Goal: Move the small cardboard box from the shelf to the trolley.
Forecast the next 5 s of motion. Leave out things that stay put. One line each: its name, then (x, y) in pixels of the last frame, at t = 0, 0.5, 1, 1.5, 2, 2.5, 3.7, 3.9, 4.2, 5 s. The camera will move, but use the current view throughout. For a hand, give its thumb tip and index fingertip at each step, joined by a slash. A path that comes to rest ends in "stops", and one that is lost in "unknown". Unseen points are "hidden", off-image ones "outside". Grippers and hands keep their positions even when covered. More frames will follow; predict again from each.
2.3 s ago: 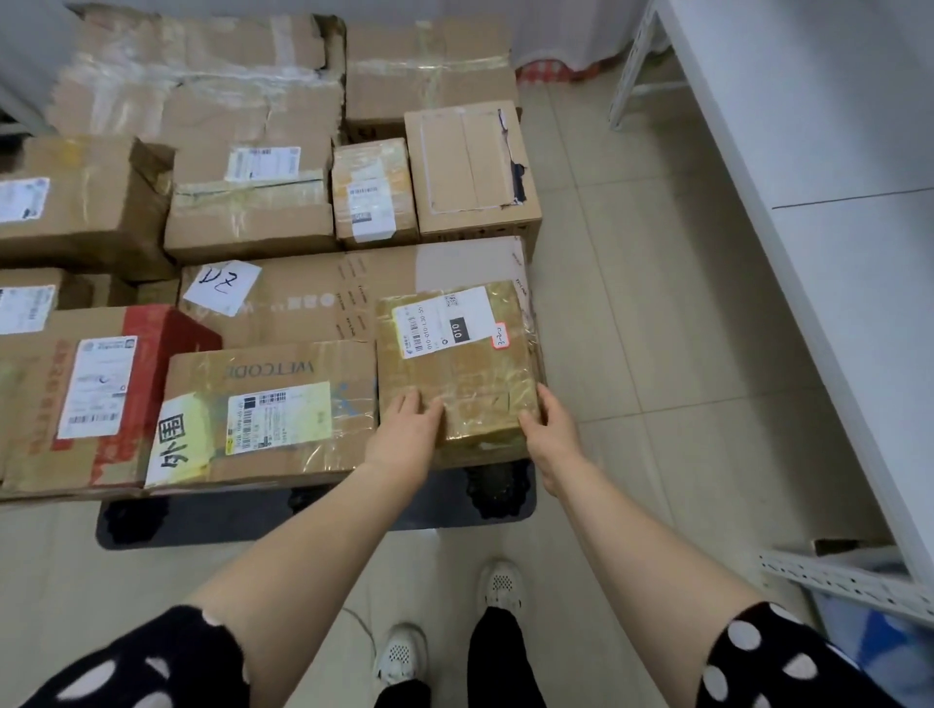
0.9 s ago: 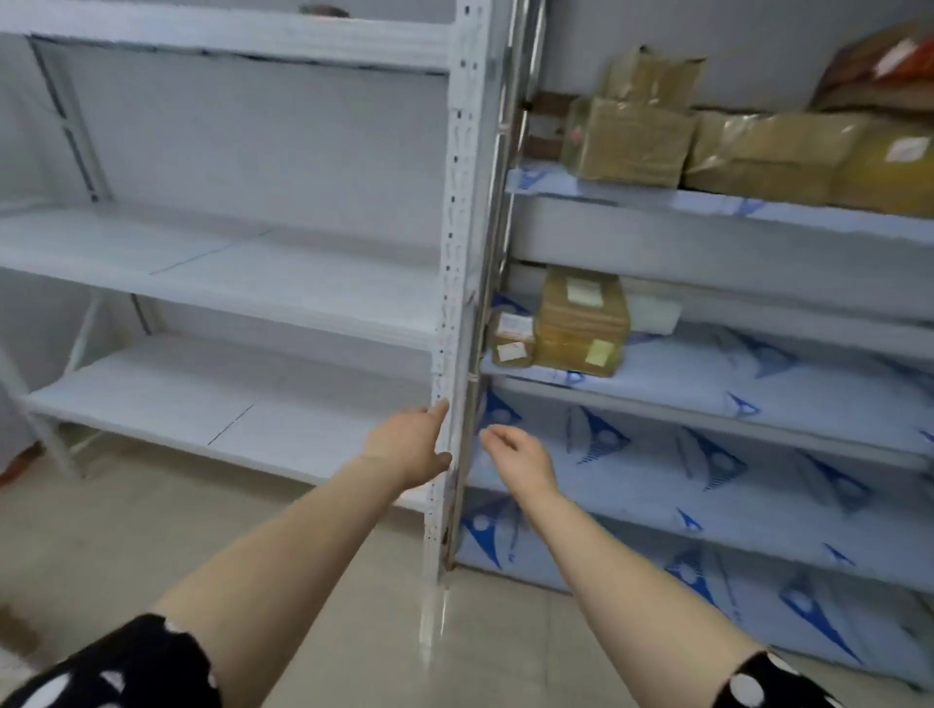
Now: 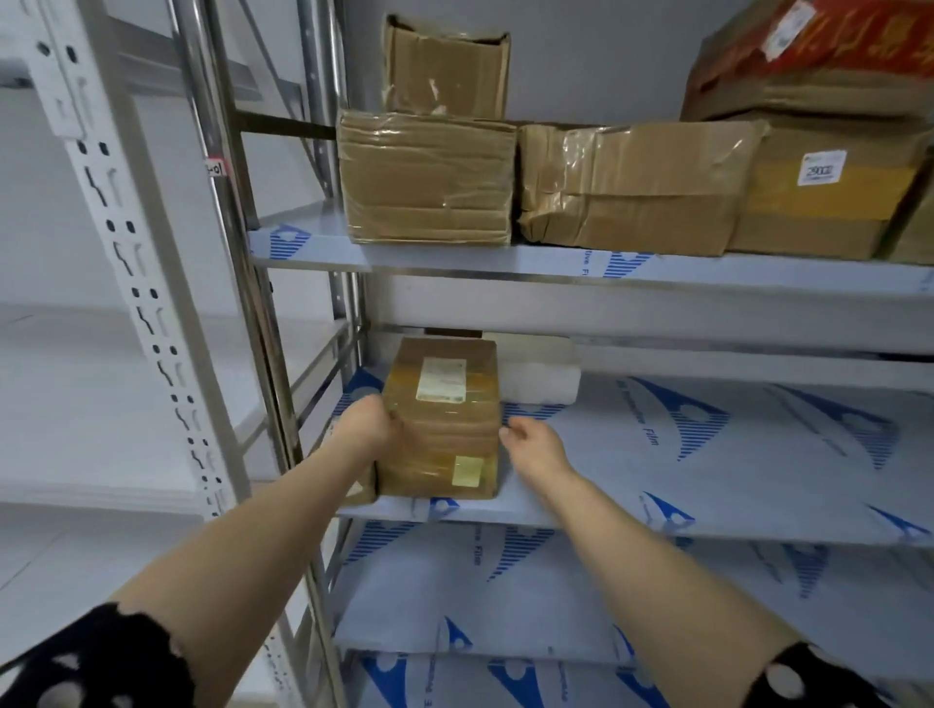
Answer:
brown box with orange tape and pale green label: (441, 413) (489, 427) (514, 444) (535, 519) outside outside hidden hidden hidden hidden
left hand: (395, 422)/(394, 421) (442, 417)/(438, 418) (465, 401)/(453, 397) (491, 482)/(458, 463) outside unknown
right hand: (503, 429)/(506, 427) (540, 395)/(546, 425) (551, 402)/(553, 411) (584, 485)/(614, 490) outside/(384, 688) outside unknown

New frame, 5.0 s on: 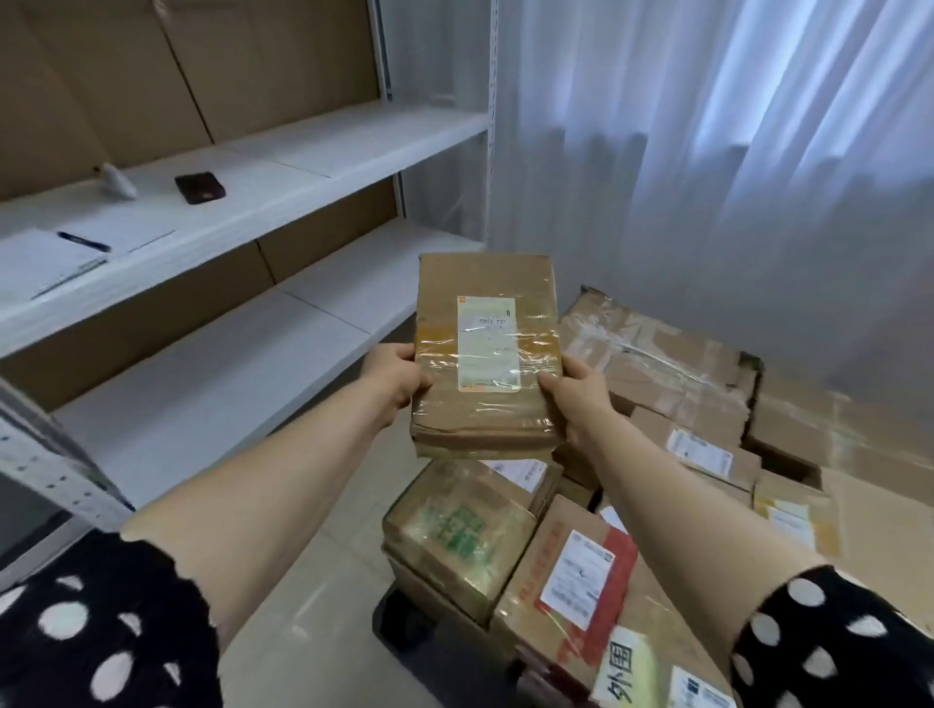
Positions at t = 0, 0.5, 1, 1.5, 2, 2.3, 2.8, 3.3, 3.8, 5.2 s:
brown box with orange tape and pale green label: (486, 355) (424, 297) (513, 246) (563, 306) (561, 344) (559, 349) stops
left hand: (433, 388)/(442, 358) (369, 318)/(369, 288) (458, 269)/(462, 238) (520, 302)/(528, 288) (524, 347)/(528, 340) (526, 345)/(524, 342) (523, 343)/(521, 330) (572, 363)/(600, 334) outside unknown
right hand: (541, 380)/(536, 358) (452, 351)/(458, 323) (529, 290)/(548, 269) (574, 330)/(588, 323) (580, 360)/(590, 356) (571, 360)/(589, 366) (573, 358)/(603, 363) (581, 380)/(627, 391) outside unknown

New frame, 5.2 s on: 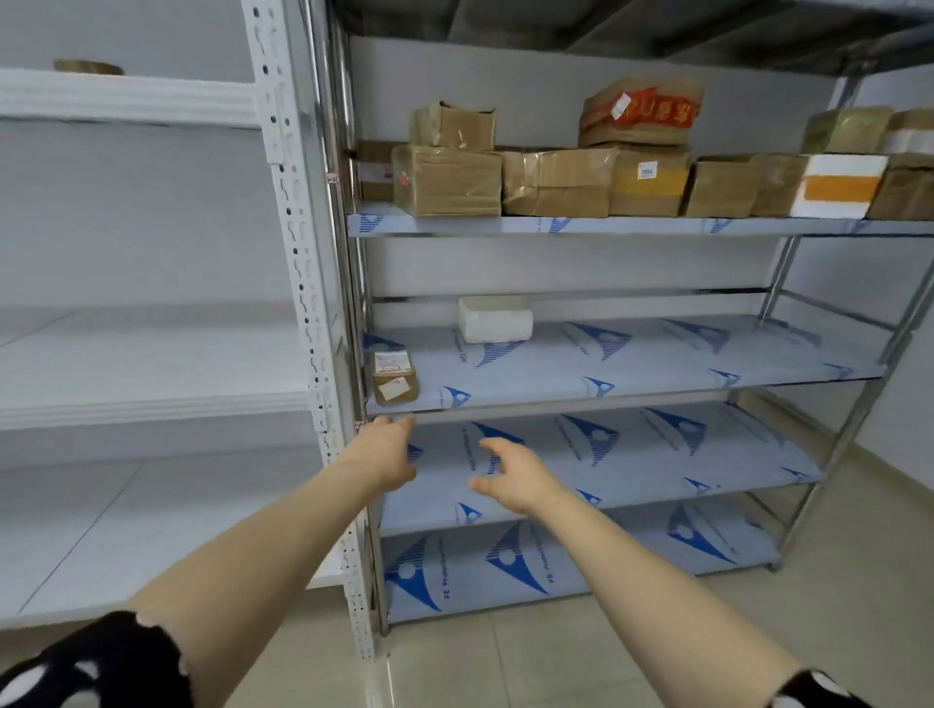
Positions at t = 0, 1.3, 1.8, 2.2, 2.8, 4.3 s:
small cardboard box with white label and red sticker: (393, 375) (406, 390) (262, 529) hidden hidden hidden
left hand: (410, 470)/(410, 420) (408, 383)/(402, 386) (280, 525)/(263, 521) unknown
right hand: (470, 479)/(481, 435) (418, 393)/(416, 397) (293, 526)/(286, 530) unknown

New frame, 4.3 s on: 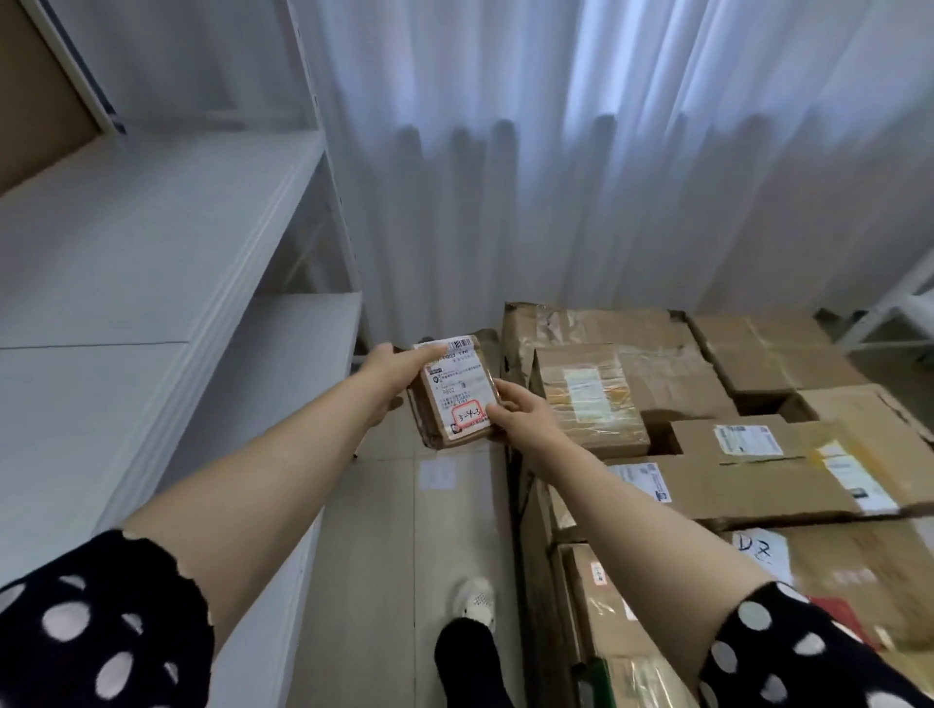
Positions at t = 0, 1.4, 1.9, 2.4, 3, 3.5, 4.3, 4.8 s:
small cardboard box with white label and red sticker: (455, 390) (677, 315) (670, 340) (663, 339) (682, 361) (673, 370) (650, 415) (659, 384)
small taped box with yellow-edged label: hidden (637, 398) (624, 432) (640, 412) (726, 426) (726, 435) stops
left hand: (448, 339)/(417, 354) (667, 330)/(656, 326) (657, 353)/(646, 344) (653, 349)/(643, 344) (670, 364)/(664, 366) (659, 373)/(653, 374) (630, 414)/(629, 409) unknown
right hand: (485, 409)/(482, 383) (672, 403)/(668, 405) (622, 422)/(628, 431) (636, 398)/(640, 408) (710, 423)/(751, 432) (671, 399)/(668, 413) (654, 449)/(645, 449) (683, 426)/(670, 425)

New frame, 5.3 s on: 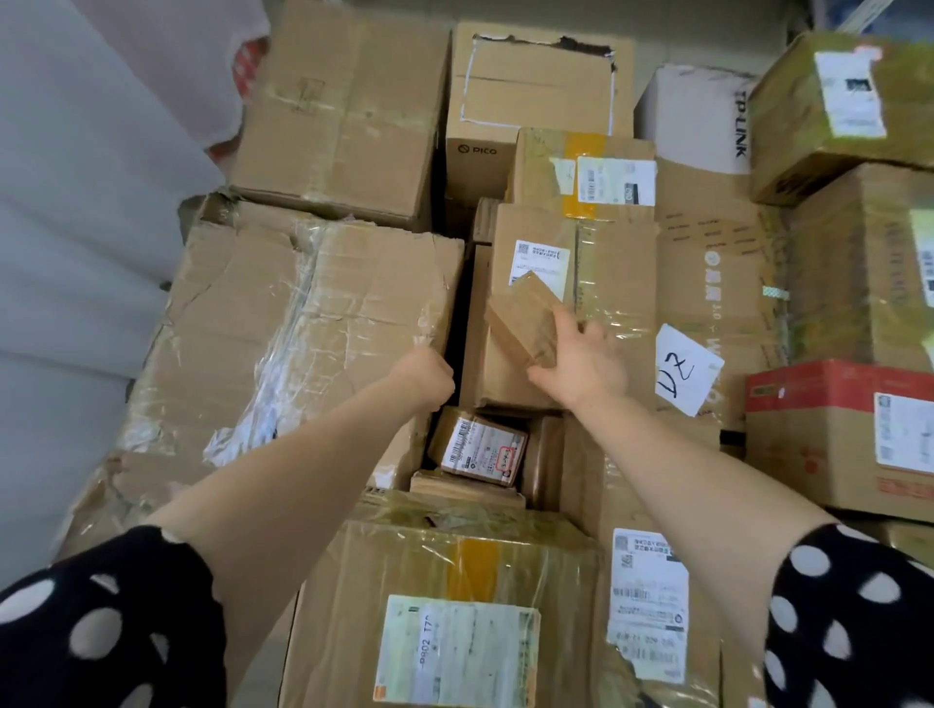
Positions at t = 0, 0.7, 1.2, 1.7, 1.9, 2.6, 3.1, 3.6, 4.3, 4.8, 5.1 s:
small taped box with yellow-edged label: (533, 321) (458, 434) (461, 435) (464, 444) (464, 452) (471, 449) (484, 459) (484, 459) hidden hidden hidden
left hand: (433, 385)/(449, 392) (396, 383)/(407, 385) unknown
right hand: (524, 369)/(555, 303) (447, 439)/(477, 421) (451, 429)/(482, 419) (473, 419)/(477, 434) (502, 412)/(487, 436) (508, 450)/(497, 445) (547, 451)/(535, 444) unknown

